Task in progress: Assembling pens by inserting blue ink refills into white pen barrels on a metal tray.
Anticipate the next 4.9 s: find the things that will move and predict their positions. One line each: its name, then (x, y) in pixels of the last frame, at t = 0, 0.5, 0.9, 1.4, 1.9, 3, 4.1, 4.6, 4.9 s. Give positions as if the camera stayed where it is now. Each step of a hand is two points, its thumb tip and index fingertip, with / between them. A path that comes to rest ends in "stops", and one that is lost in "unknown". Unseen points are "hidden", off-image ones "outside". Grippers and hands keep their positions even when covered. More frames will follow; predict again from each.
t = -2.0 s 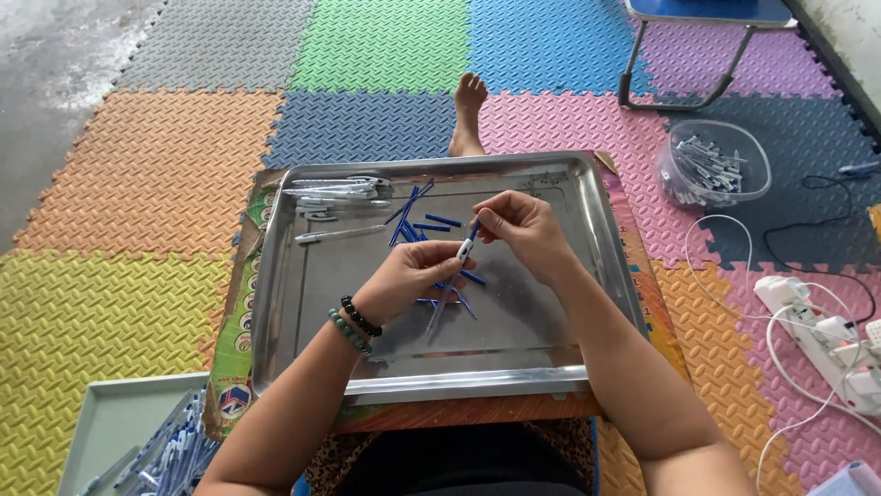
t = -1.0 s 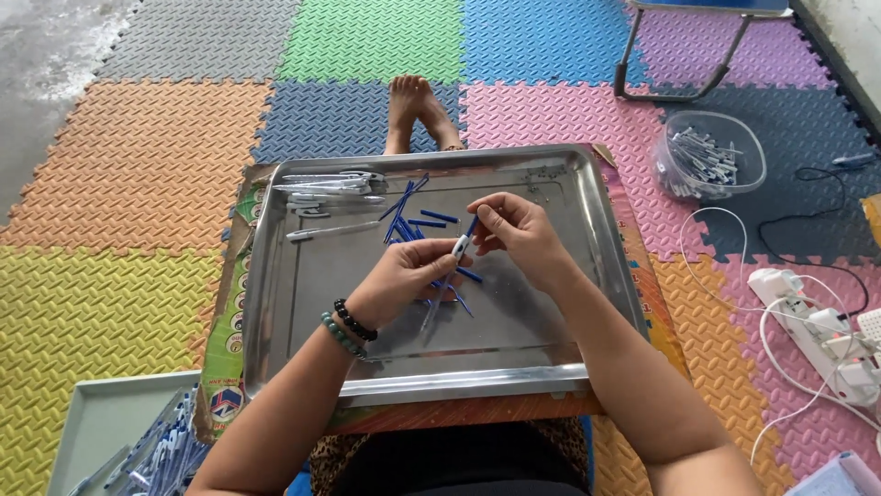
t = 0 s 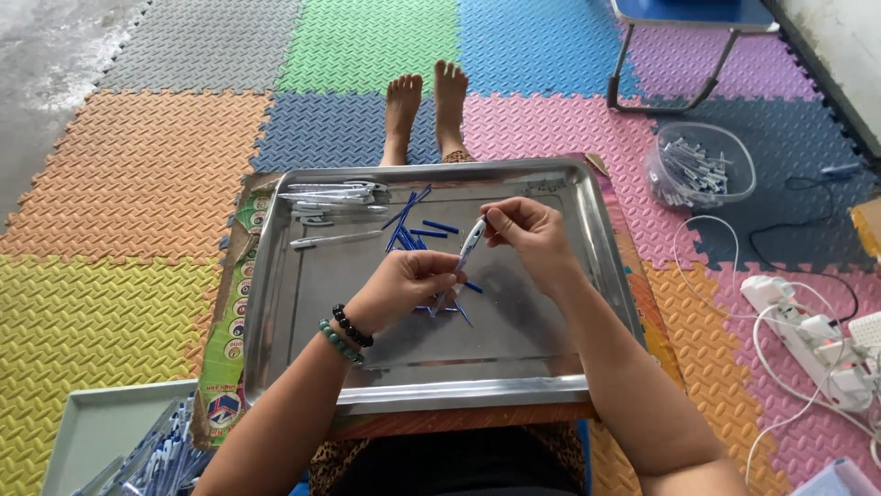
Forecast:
white and clear pen: (460, 265) (470, 264) (471, 263) (468, 261) (468, 257) (404, 231) hidden (184, 442) (184, 442)
white and clear pen barrel: (336, 238) (336, 238) (336, 238) (336, 238) (336, 238) (336, 238) (336, 238) (369, 234) (378, 218)
left hand: (450, 282)/(460, 262) (450, 281)/(456, 262) (450, 280)/(459, 263) (451, 280)/(459, 262) (452, 276)/(463, 254) (385, 227)/(396, 213) (101, 377)/(78, 364) (314, 249)/(321, 233) (320, 233)/(318, 221)
right hand: (489, 210)/(484, 212) (487, 214)/(489, 226) (489, 215)/(487, 222) (486, 213)/(479, 214) (494, 204)/(487, 208) (491, 209)/(486, 201) (488, 238)/(486, 237) (479, 228)/(474, 223) (477, 223)/(470, 217)

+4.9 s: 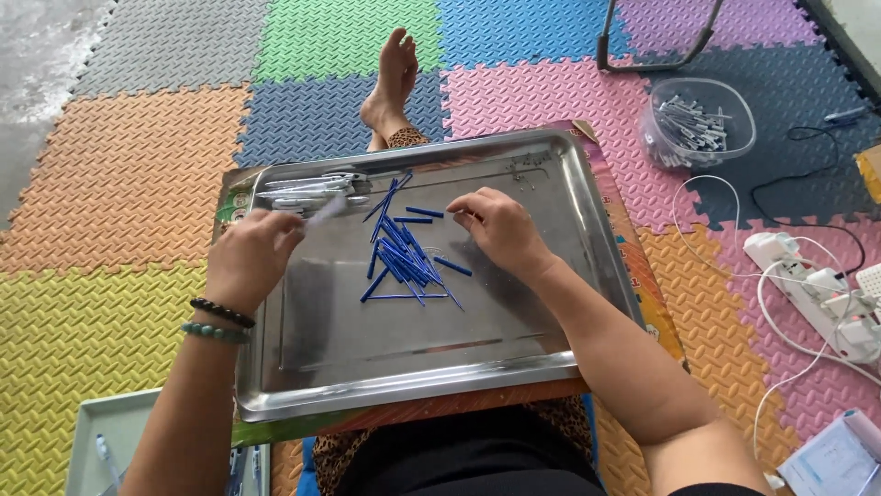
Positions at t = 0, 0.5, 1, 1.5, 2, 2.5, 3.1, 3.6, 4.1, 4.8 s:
white and clear pen barrel: (314, 219) (354, 216) (418, 274) (410, 275) (361, 257) (379, 273) (408, 288) (407, 292) (384, 270) (386, 281)
thin blue ink refill: hidden hidden hidden hidden hidden (465, 223) (458, 193) (448, 207) (410, 276) (409, 285)
short blue pen tube: (453, 266) (453, 266) (453, 266) (453, 266) (453, 266) (453, 266) (453, 266) (453, 266) (453, 266) (444, 229)
left hand: (301, 235)/(298, 224) (393, 216)/(393, 185) (438, 246)/(440, 216) (430, 247)/(433, 222) (392, 219)/(394, 190) (409, 234)/(414, 210) (432, 260)/(440, 236) (431, 264)/(440, 239) (403, 230)/(406, 201) (421, 255)/(425, 225)
right hand: (457, 212)/(449, 206) (485, 178)/(481, 170) (453, 203)/(457, 195) (437, 223)/(438, 224) (424, 272)/(426, 266) (456, 210)/(460, 183) (447, 213)/(449, 205) (440, 237)/(452, 163) (449, 253)/(443, 246) (459, 230)/(453, 229)

